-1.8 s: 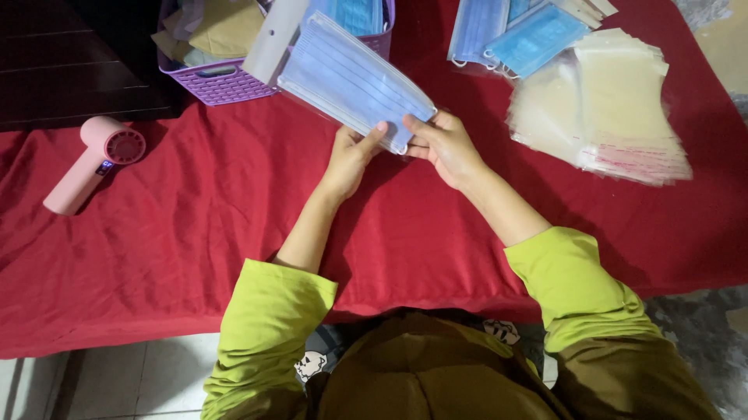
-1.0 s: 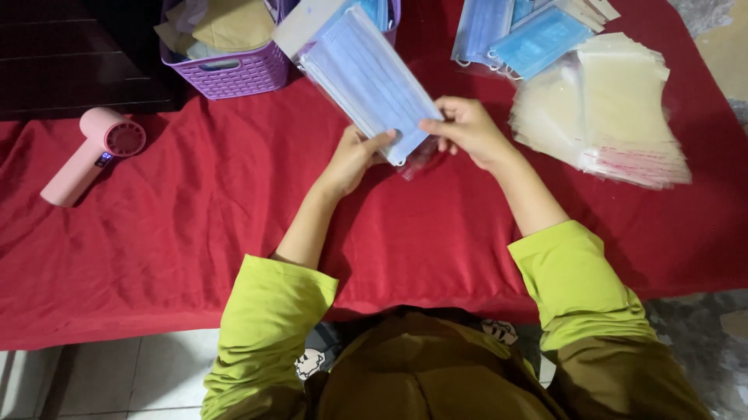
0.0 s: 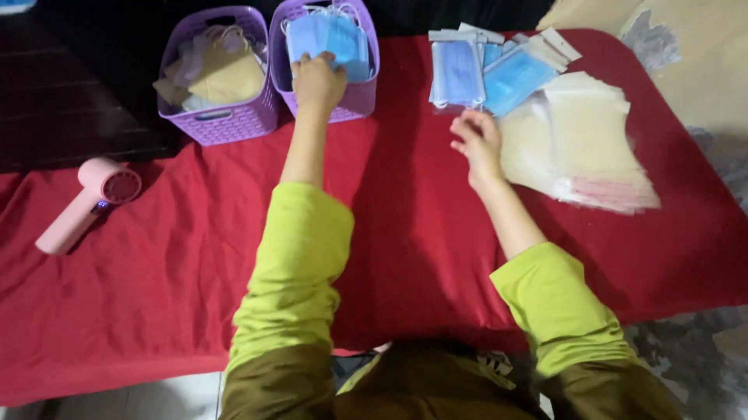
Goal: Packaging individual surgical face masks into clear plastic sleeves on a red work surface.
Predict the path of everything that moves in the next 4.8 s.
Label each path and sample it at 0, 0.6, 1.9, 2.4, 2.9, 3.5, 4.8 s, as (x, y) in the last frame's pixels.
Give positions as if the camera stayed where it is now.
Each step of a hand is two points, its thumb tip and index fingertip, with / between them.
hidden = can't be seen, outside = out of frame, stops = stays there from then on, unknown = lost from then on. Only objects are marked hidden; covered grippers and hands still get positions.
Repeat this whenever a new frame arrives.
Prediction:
bright blue surgical mask: (335, 42) (340, 35) (362, 176) (355, 176) (355, 176) (355, 176) (393, 207)
clear plastic sleeve with white header: hidden hidden (587, 129) (382, 123) (317, 133) (326, 125) (344, 148)
left hand: (338, 67)/(332, 56) (334, 51)/(322, 20) (351, 180)/(352, 157) (391, 189)/(374, 145) (344, 157)/(312, 129) (353, 158)/(335, 133) (343, 148)/(353, 148)
right hand: (455, 124)/(464, 115) (439, 126)/(439, 123) (585, 133)/(583, 133) (394, 148)/(390, 146) (378, 166)/(388, 134) (378, 161)/(382, 168) (379, 186)/(369, 154)

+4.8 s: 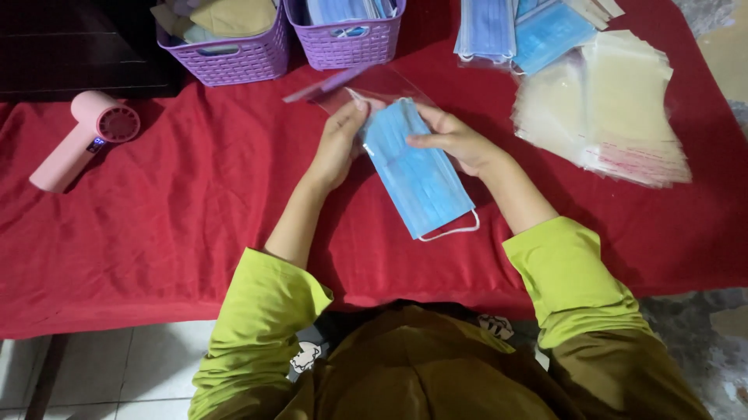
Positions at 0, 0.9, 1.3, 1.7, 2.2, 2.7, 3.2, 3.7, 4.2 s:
bright blue surgical mask: (416, 168) (417, 167) (410, 172) (417, 146) (417, 143) (414, 147) (412, 168) (415, 172) (377, 113)
clear plastic sleeve with white header: (368, 100) (364, 103) (331, 98) (333, 101) (334, 104) (341, 107) (356, 99) (361, 107) (309, 95)
left hand: (366, 101)/(377, 102) (357, 102)/(357, 84) (337, 92)/(318, 76) (350, 99)/(335, 86) (353, 100)/(337, 87) (373, 112)/(358, 80) (373, 114)/(351, 65) (382, 127)/(379, 92) (322, 91)/(300, 65)
right hand: (403, 145)/(394, 110) (418, 114)/(408, 98) (402, 133)/(410, 92) (420, 105)/(445, 66) (425, 102)/(447, 68) (415, 108)/(430, 91) (400, 119)/(388, 118) (399, 125)/(395, 127) (418, 125)/(415, 111)

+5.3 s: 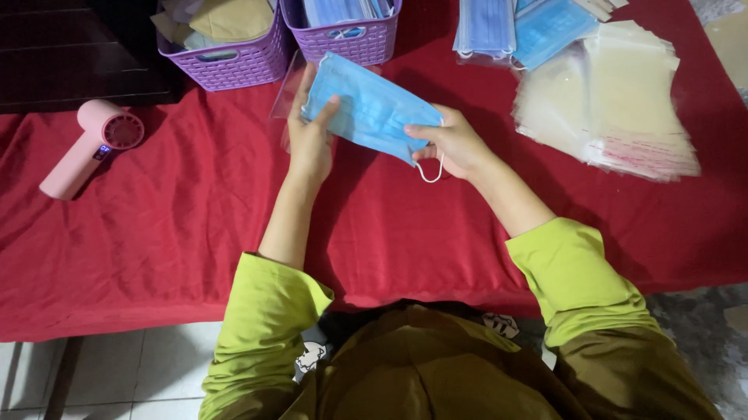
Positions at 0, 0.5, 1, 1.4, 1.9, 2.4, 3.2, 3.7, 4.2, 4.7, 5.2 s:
bright blue surgical mask: (372, 111) (376, 110) (372, 105) (371, 100) (340, 88) (349, 87) (357, 89) (357, 91) (362, 93) (361, 95) (358, 89)
clear plastic sleeve with white header: (316, 99) (319, 99) (341, 98) (346, 89) (311, 83) (321, 79) (333, 82) (332, 84) (340, 85) (339, 86) (339, 80)
left hand: (338, 97)/(312, 65) (337, 91)/(313, 63) (365, 104)/(360, 95) (374, 110)/(374, 102) (334, 89)/(332, 88) (346, 102)/(346, 88) (360, 100)/(359, 92) (361, 102)/(361, 95) (363, 106)/(365, 101) (381, 118)/(380, 103) (389, 123)/(388, 104)
right hand: (403, 129)/(401, 116) (405, 127)/(407, 113) (402, 124)/(408, 108) (401, 122)/(407, 110) (416, 111)/(420, 104) (408, 117)/(410, 106) (404, 118)/(402, 110) (403, 119)/(412, 106) (400, 122)/(401, 111) (398, 121)/(398, 105) (399, 122)/(396, 111)

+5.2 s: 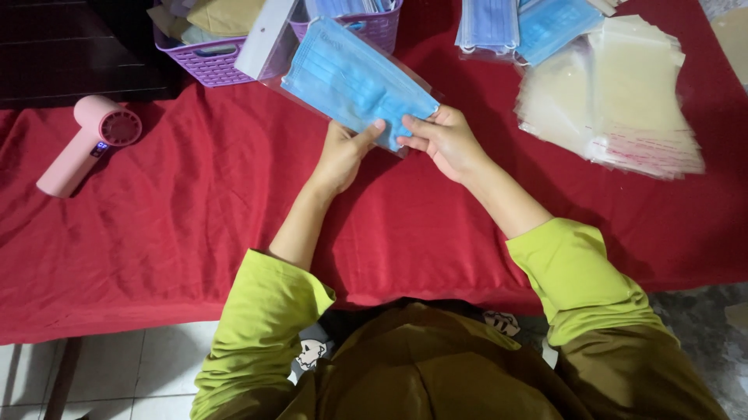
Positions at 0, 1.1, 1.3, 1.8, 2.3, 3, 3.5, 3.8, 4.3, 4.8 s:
bright blue surgical mask: (359, 84) (345, 84) (344, 83) (401, 46) (500, 9) stops
clear plastic sleeve with white header: (339, 75) (332, 79) (331, 78) (396, 42) (501, 8) stops
pale blue surgical mask: hidden hidden hidden hidden hidden outside outside outside outside (438, 76)
left hand: (390, 119)/(389, 100) (354, 101)/(363, 91) (352, 100)/(361, 87) (373, 110)/(374, 78) (387, 120)/(394, 101) (360, 23)/outside outside/(351, 31) outside/(347, 25) outside (449, 161)/(442, 123)
right hand: (400, 118)/(397, 107) (436, 85)/(435, 78) (425, 95)/(427, 91) (445, 79)/(446, 69) (519, 57)/(553, 46) (460, 101)/(458, 87) (458, 100)/(457, 86) (458, 101)/(457, 86) (460, 102)/(458, 89) (449, 66)/(438, 67)

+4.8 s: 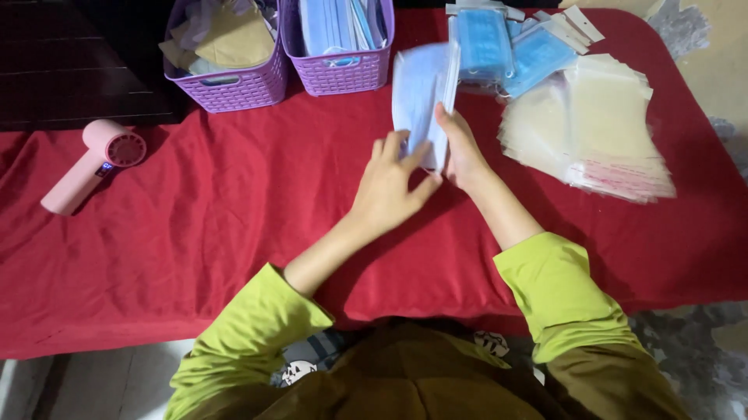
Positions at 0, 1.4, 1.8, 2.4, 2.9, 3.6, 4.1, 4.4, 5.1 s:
pale blue surgical mask: (423, 105) (382, 156) (382, 157) (382, 157) (382, 157) (382, 157) (382, 157) (381, 158) (398, 168)
clear plastic sleeve with white header: hidden (609, 115) (577, 80) (341, 118) (304, 109) (353, 110) (320, 117) (279, 100) (348, 105)
left hand: (435, 182)/(428, 147) (360, 145)/(348, 121) (353, 143)/(325, 112) (374, 150)/(366, 128) (332, 118)/(322, 106) (377, 149)/(374, 129) (335, 124)/(320, 104) (311, 110)/(311, 108) (363, 132)/(366, 127)
right hand: (433, 96)/(425, 97) (605, 127)/(626, 131) (560, 98)/(563, 92) (384, 152)/(385, 131) (389, 167)/(397, 147) (401, 135)/(410, 136) (393, 158)/(404, 128) (398, 160)/(402, 138) (399, 134)/(392, 127)

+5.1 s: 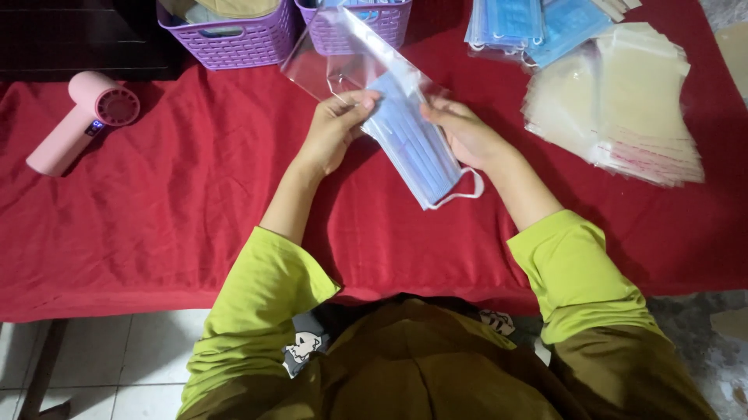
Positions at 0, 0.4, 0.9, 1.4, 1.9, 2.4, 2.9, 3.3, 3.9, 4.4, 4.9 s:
pale blue surgical mask: (411, 142) (408, 147) (414, 149) (420, 130) (415, 138) (410, 153) (407, 160) (392, 119) (382, 110) (353, 82) (343, 76)
clear plastic sleeve with white header: (360, 70) (352, 77) (326, 81) (314, 85) (337, 86) (344, 84) (356, 90) (333, 80) (322, 76) (312, 65) (304, 65)
left hand: (376, 100)/(379, 95) (371, 98)/(375, 95) (337, 83)/(325, 75) (327, 77)/(312, 70) (346, 83)/(334, 65) (364, 95)/(350, 61) (375, 104)/(374, 70) (341, 82)/(326, 50) (338, 76)/(325, 47) (324, 74)/(315, 62) (313, 72)/(301, 57)
right hand: (415, 104)/(406, 97) (415, 110)/(404, 99) (416, 115)/(415, 97) (430, 95)/(437, 74) (422, 104)/(428, 82) (412, 114)/(406, 99) (407, 124)/(396, 117) (410, 135)/(405, 124) (415, 135)/(410, 124) (425, 109)/(422, 106) (427, 113)/(429, 102)

